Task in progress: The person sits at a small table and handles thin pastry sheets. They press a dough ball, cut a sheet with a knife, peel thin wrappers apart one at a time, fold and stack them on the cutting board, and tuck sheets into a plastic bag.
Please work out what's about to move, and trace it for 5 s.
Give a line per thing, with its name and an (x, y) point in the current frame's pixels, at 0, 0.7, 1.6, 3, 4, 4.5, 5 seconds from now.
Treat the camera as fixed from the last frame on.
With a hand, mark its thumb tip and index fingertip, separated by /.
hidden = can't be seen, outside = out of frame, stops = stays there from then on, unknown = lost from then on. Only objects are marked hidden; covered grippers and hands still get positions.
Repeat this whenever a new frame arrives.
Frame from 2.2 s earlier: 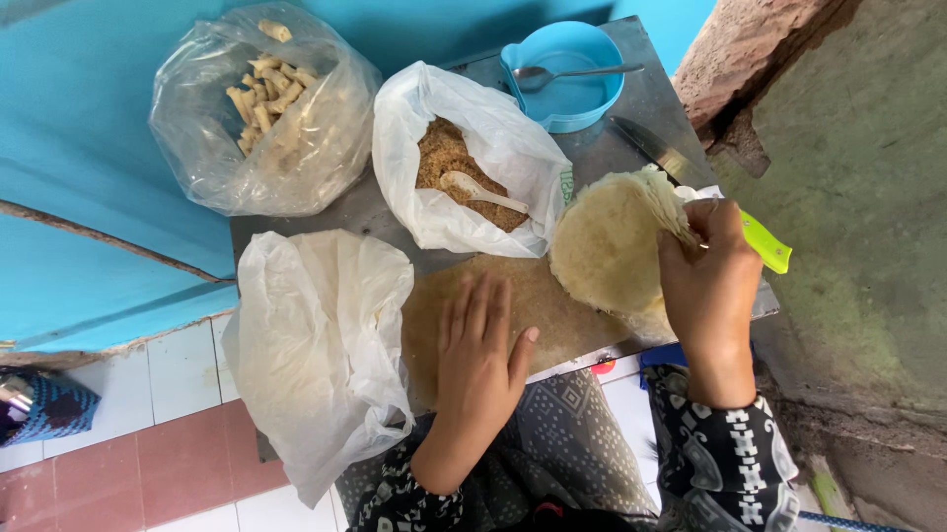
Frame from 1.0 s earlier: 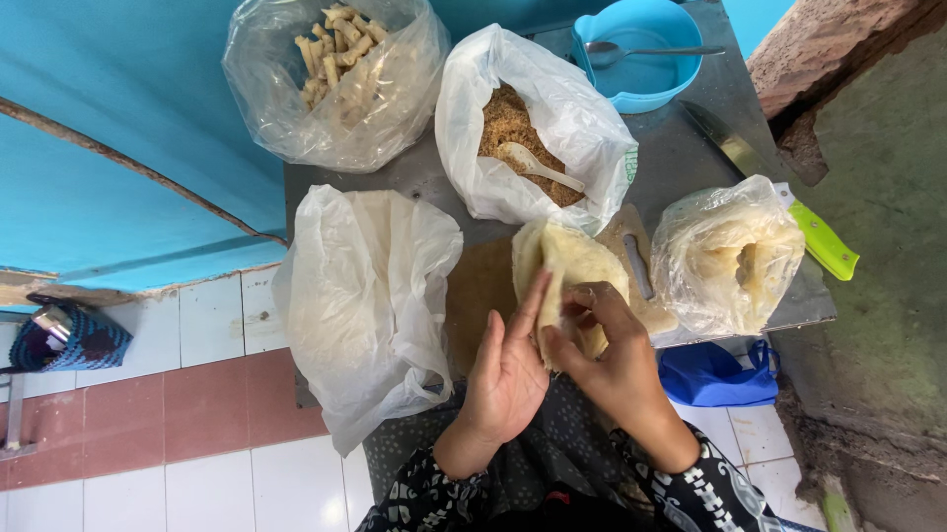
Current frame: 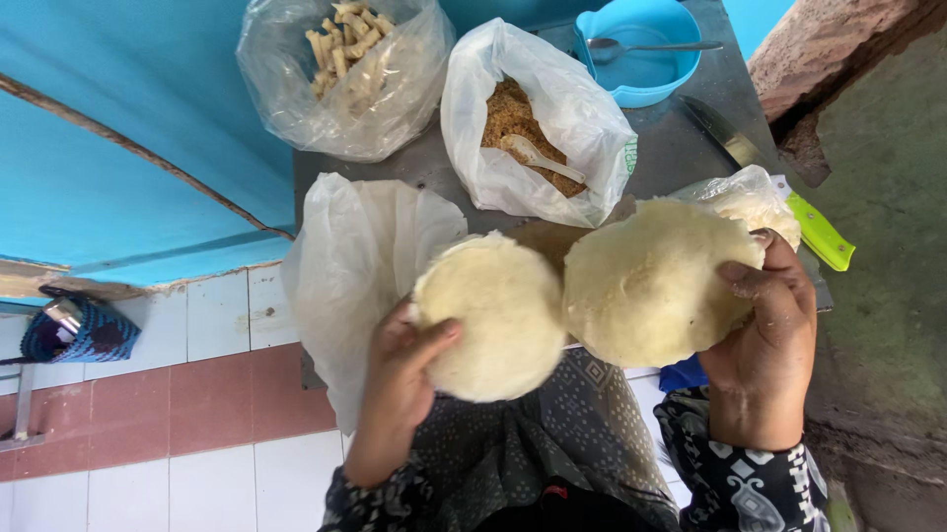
thick stack of round pastry wrappers: (491, 318) (549, 287) (544, 268) (553, 274) (555, 275) stops
thin stack of round pastry wrappers: (658, 284) (604, 251) stops
left hand: (452, 330)/(451, 293) (577, 339)/(590, 310) (483, 297)/(518, 281) (506, 296)/(514, 285) (503, 299)/(511, 288) (502, 289)/(524, 281) (519, 292)/(533, 280)
right hand: (737, 273)/(731, 240) (611, 331)/(594, 278) (515, 343)/(524, 300) (549, 307)/(547, 296) (557, 306)/(555, 297) (569, 297)/(569, 288) (566, 284)/(562, 276)

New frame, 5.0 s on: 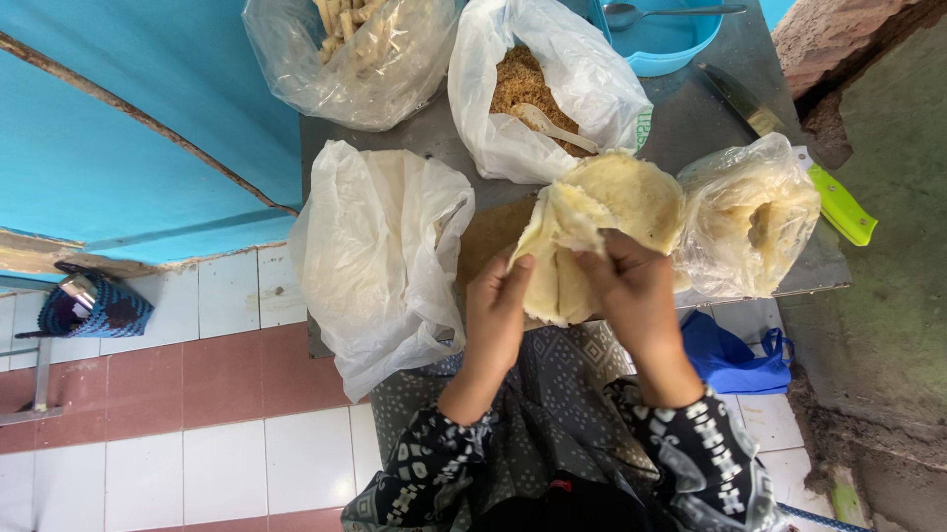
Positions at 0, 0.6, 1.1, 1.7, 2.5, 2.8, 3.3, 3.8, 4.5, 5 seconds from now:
thick stack of round pastry wrappers: (571, 248) (728, 232) (650, 207) stops
thin round pastry wrapper: (536, 269) (474, 268) (477, 253) (639, 143) (519, 243) (520, 265) (517, 275) (514, 277) (510, 279) (498, 287)
left hand: (528, 259)/(542, 248) (432, 254)/(443, 239) (494, 289)/(493, 255) (457, 312)/(449, 282) (474, 312)/(476, 296) (476, 282)/(486, 268) (512, 312)/(503, 294) (499, 308)/(496, 297) (509, 325)/(494, 296) (489, 307)/(497, 303)
right hand: (576, 250)/(572, 243) (779, 217)/(756, 194) (602, 288)/(598, 243) (643, 248)/(633, 215) (529, 285)/(530, 284) (529, 325)/(526, 319) (529, 298)/(524, 294) (527, 303)/(523, 301) (528, 319)/(524, 318) (503, 320)/(506, 278)

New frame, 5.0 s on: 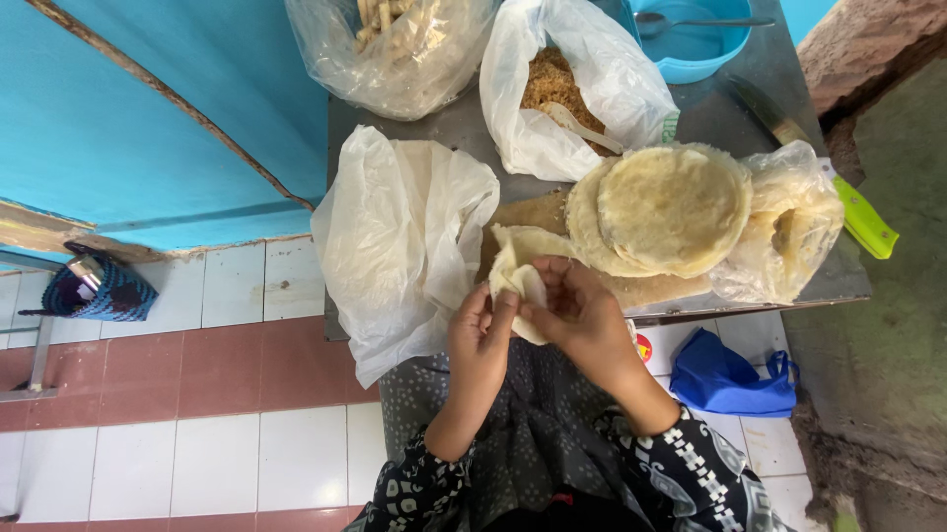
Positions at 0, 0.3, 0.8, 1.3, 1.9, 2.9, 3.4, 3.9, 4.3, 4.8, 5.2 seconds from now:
thin round pastry wrapper: hidden (548, 293) (548, 271) (733, 220) (524, 238) stops
thin round pastry wrapper: (524, 273) (506, 290) (480, 277) (374, 269) (512, 262) (519, 269) (531, 271) (538, 283) (537, 292) stops
left hand: (514, 293)/(520, 291) (480, 265)/(487, 271) (428, 254)/(444, 242) (333, 254)/(343, 237) (525, 278)/(525, 241) (532, 286)/(536, 274) (531, 283)/(530, 278) (528, 284)/(519, 263) (537, 297)/(533, 282) (555, 299)/(541, 254) (527, 285)/(533, 268)
right hand: (528, 305)/(533, 264) (547, 267)/(546, 261) (594, 232)/(577, 221) (786, 200)/(775, 177) (550, 280)/(546, 258) (553, 293)/(560, 271) (578, 271)/(577, 268) (577, 277)/(584, 259) (562, 286)/(561, 266) (557, 297)/(558, 268) (579, 276)/(578, 270)

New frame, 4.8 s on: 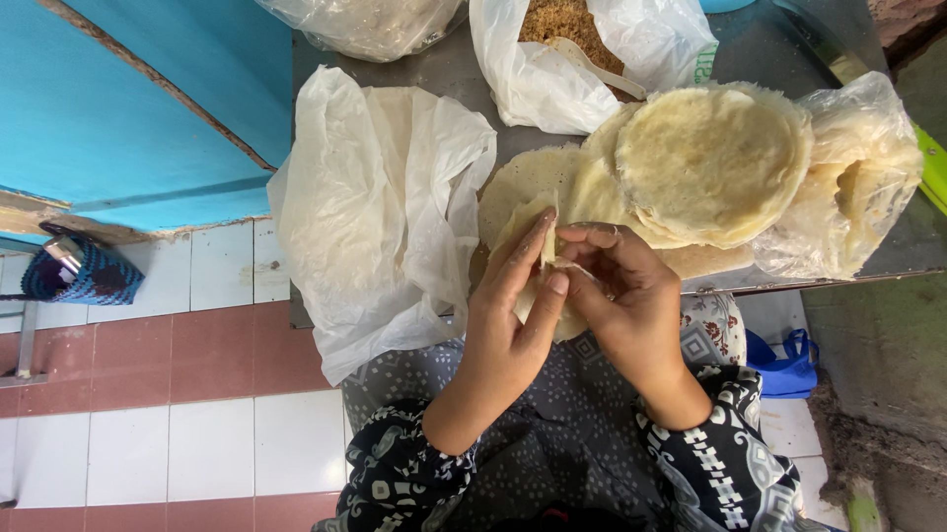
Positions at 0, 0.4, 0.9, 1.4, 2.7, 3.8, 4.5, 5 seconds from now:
thin round pastry wrapper: hidden (582, 277) (573, 264) (589, 243) (542, 206) (528, 186) (528, 186) hidden
thin round pastry wrapper: (545, 266) (543, 270) (533, 277) (525, 257) (335, 247) (467, 367) (562, 259) (548, 220)
left hand: (565, 276)/(547, 217) (529, 258)/(537, 236) (512, 255)/(515, 242) (478, 252)/(493, 240) (323, 208)/(307, 194) (540, 273)/(559, 234) (508, 267)/(521, 251) (489, 188)/(488, 168)
right hand: (567, 274)/(568, 237) (595, 247)/(594, 238) (605, 241)/(600, 233) (634, 229)/(635, 219) (532, 265)/(514, 231) (574, 261)/(553, 207) (597, 257)/(584, 240) (623, 179)/(610, 164)

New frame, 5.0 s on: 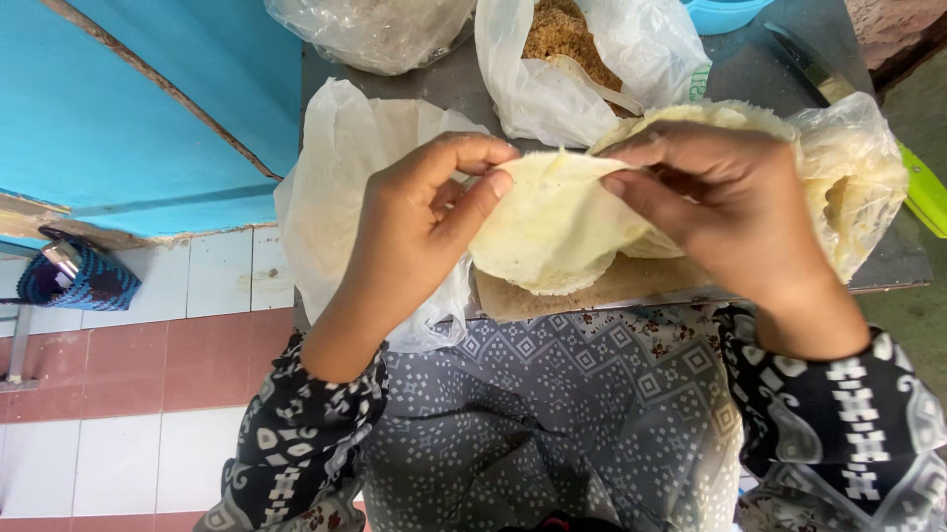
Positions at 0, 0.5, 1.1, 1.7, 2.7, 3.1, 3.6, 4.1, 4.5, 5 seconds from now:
thick stack of round pastry wrappers: (707, 170) (707, 170) (721, 171) (717, 160) (648, 210) (674, 210) (768, 201) outside outside (830, 191)
thin round pastry wrapper: (553, 219) (561, 236) (582, 230) stops
thin round pastry wrapper: hidden hidden hidden hidden hidden hidden (624, 220) (590, 290) (476, 310) (652, 259)
left hand: (494, 194)/(493, 176) (515, 190)/(512, 180) (506, 194)/(503, 160) (593, 255)/(581, 223) (602, 240)/(623, 212) (620, 240)/(620, 246) (576, 217)/(595, 198) (558, 267)/(579, 260) (479, 279)/(497, 264) (729, 369)/(726, 293)
right hand: (621, 188)/(609, 173) (588, 182)/(587, 174) (607, 166)/(604, 155) (730, 196)/(728, 194) (643, 250)/(645, 248) (669, 238)/(672, 225) (833, 193)/(808, 165) outside outside (762, 253)/(711, 231)

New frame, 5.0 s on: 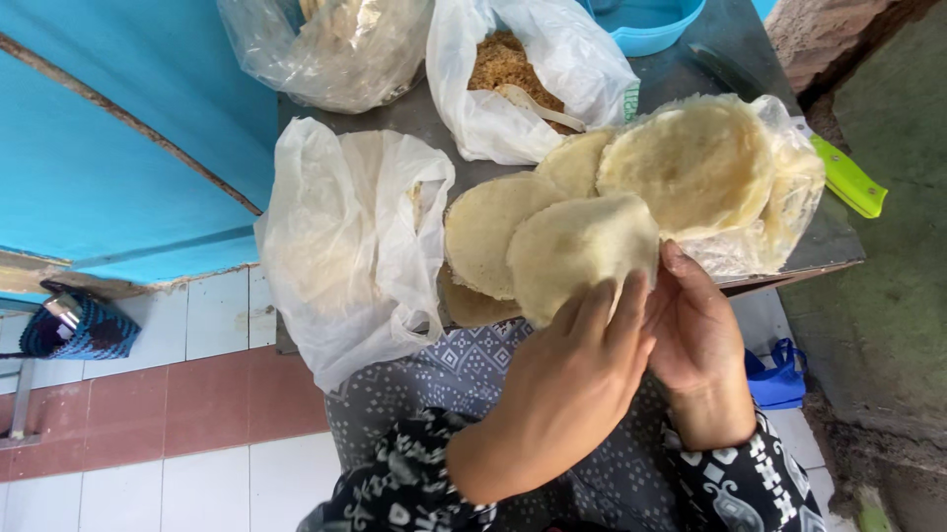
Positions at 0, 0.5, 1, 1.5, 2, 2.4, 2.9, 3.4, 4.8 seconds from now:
thin round pastry wrapper: (582, 254) (538, 251) (530, 258) (580, 227) (542, 282) (513, 260) (481, 263) (471, 311) (509, 237)
few layered round pastry wrappers: hidden hidden hidden hidden hidden (574, 258) (740, 221) (697, 163) (697, 163)
left hand: (645, 343)/(634, 275) (464, 248)/(526, 224) (489, 255)/(533, 237) (511, 253)/(519, 218) (527, 275)/(526, 254) (475, 251)/(491, 255) (388, 256)/(406, 248) (471, 274)/(465, 261) (465, 200)/(457, 197)
right hand: (681, 242)/(638, 227) (534, 333)/(518, 286) (560, 286)/(552, 286) (646, 221)/(639, 216) (548, 277)/(547, 256) (608, 237)/(600, 229) (841, 241)/(818, 193) (604, 242)/(609, 187) (551, 196)/(547, 191)

